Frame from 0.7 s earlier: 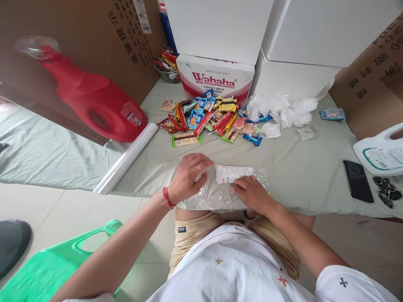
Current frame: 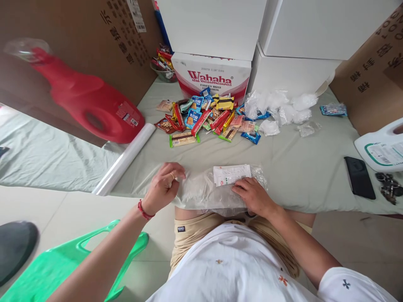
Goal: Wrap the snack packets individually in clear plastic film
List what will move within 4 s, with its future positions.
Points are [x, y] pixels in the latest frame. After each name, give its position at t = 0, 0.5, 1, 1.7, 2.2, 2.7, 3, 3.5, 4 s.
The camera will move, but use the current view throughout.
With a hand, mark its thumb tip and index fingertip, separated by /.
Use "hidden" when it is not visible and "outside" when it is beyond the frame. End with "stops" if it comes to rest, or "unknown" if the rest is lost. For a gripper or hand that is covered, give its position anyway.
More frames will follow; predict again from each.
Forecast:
clear plastic film sheet: [214, 189] [228, 190] [228, 188] [224, 182] [218, 179] [219, 178] [211, 176] [231, 172] [234, 173]
white snack packet: [232, 174] [236, 174] [232, 175] [228, 175] [227, 175] [227, 175] [227, 173] [238, 169] [238, 171]
left hand: [176, 180]/[186, 181] [229, 183]/[236, 172] [214, 185]/[210, 190] [211, 202]/[221, 193] [199, 174]/[203, 183] [212, 182]/[211, 183] [192, 172]/[190, 169] [228, 175]/[234, 165] [229, 177]/[234, 171]
right hand: [240, 191]/[232, 191] [240, 194]/[231, 192] [243, 212]/[234, 195] [240, 170]/[241, 178] [237, 165]/[244, 175] [235, 165]/[243, 175] [234, 166]/[240, 173] [250, 148]/[251, 154] [250, 161]/[253, 165]

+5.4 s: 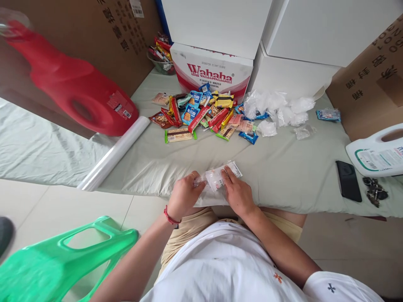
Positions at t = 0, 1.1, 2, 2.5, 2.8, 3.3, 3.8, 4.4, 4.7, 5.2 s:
clear plastic film sheet: [215, 178] [232, 169] [226, 173] [220, 164] [220, 166] [252, 183] [335, 104] [328, 108] stops
white snack packet: [223, 175] [232, 169] [226, 173] [220, 164] [220, 166] [252, 183] [335, 104] [328, 108] stops
clear plastic film sheet: [267, 128] [267, 128] [267, 128] [267, 128] [267, 128] [267, 128] [267, 128] [268, 128] [229, 175] [227, 182]
left hand: [203, 182]/[199, 186] [229, 173]/[226, 170] [222, 164]/[228, 166] [225, 168]/[225, 162] [225, 169]/[221, 164] [236, 184]/[230, 174] [206, 183]/[205, 180] [215, 188]/[216, 189] [232, 178]/[227, 186] [227, 185]/[225, 190]
right hand: [227, 184]/[220, 171] [242, 183]/[229, 171] [237, 177]/[226, 170] [226, 170]/[222, 173] [228, 173]/[226, 178] [259, 181]/[259, 188] [338, 103]/[329, 120] [263, 136]/[263, 139] [224, 188]/[231, 191] [240, 180]/[239, 184]

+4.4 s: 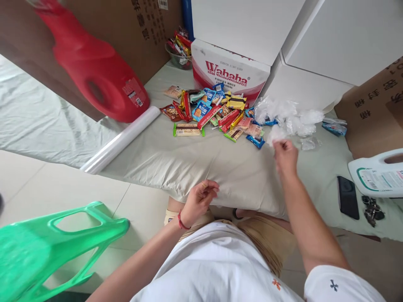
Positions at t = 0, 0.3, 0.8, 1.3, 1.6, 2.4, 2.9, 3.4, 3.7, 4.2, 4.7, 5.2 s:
clear plastic film sheet: [276, 136] [235, 177] [232, 183] [238, 188] [239, 186] [242, 173] [240, 177] [236, 189] [227, 184] [224, 184] [227, 179] [246, 180]
left hand: [219, 188]/[219, 189] [239, 180]/[231, 187] [234, 187]/[229, 191] [226, 192]/[220, 195] [235, 195]/[226, 197] [227, 176]/[227, 185] [247, 184]/[240, 188] [211, 186]/[210, 180] [203, 165]/[204, 159] [260, 192]/[257, 193] [250, 179]/[245, 183] [211, 161]/[205, 162]
right hand: [271, 144]/[270, 146] [229, 190]/[235, 193] [246, 183]/[243, 187] [264, 173]/[261, 178] [246, 181]/[247, 181] [256, 179]/[256, 183] [256, 192]/[266, 176] [269, 173]/[271, 181] [259, 170]/[262, 178] [263, 170]/[261, 175] [265, 181]/[263, 182] [276, 157]/[280, 161]

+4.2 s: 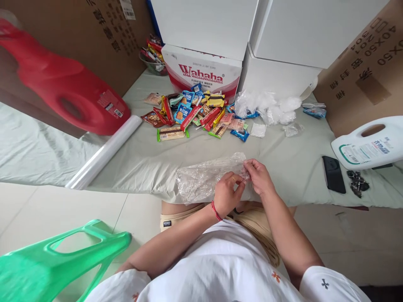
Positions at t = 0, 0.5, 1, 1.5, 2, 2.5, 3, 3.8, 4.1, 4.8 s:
clear plastic film sheet: [211, 179] [212, 174] [233, 173] [223, 170] [225, 167] [221, 169] [218, 173] stops
light blue snack packet: [182, 114] [182, 114] [182, 114] [182, 114] [182, 114] [182, 114] [182, 114] [182, 114] [180, 114] [189, 93]
left hand: [245, 181]/[243, 182] [232, 169]/[230, 174] [192, 158]/[188, 160] [207, 163]/[223, 148] [198, 177]/[204, 180] [199, 171]/[189, 179] [190, 175]/[186, 178] [185, 161]/[189, 150] stops
right hand: [244, 159]/[245, 165] [248, 170]/[248, 171] [257, 145]/[263, 149] [237, 133]/[241, 137] [250, 131]/[253, 132] [246, 162]/[248, 156] [213, 183]/[207, 173] [192, 116]/[197, 118] [183, 114]/[188, 109] [190, 88]/[197, 89]

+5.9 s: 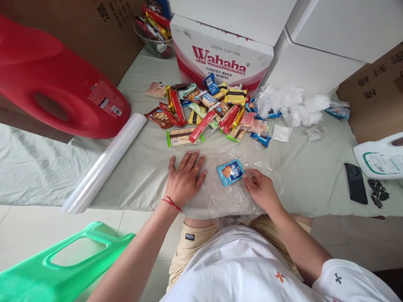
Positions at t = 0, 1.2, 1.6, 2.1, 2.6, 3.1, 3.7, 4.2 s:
light blue snack packet: [195, 96] hidden [215, 104] [238, 173] [234, 174] [231, 175] stops
light blue snack packet: [252, 106] [252, 106] [252, 106] [252, 106] [252, 106] [254, 104] [262, 96] [242, 174]

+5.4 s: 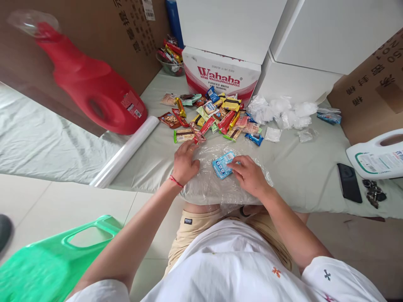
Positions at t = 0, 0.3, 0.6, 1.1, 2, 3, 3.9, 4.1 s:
left hand: [197, 160]/[200, 146] [214, 149]/[213, 144] [214, 149]/[211, 146] [213, 149]/[212, 149] [222, 151]/[220, 153] [220, 182]/[227, 176] [217, 181]/[225, 177] [206, 173]/[213, 170]
right hand: [233, 172]/[224, 168] [228, 176]/[221, 163] [231, 173]/[219, 157] [228, 177]/[219, 158] [236, 167]/[232, 156] [246, 191]/[240, 180] [231, 159]/[230, 160] [226, 157]/[228, 158]

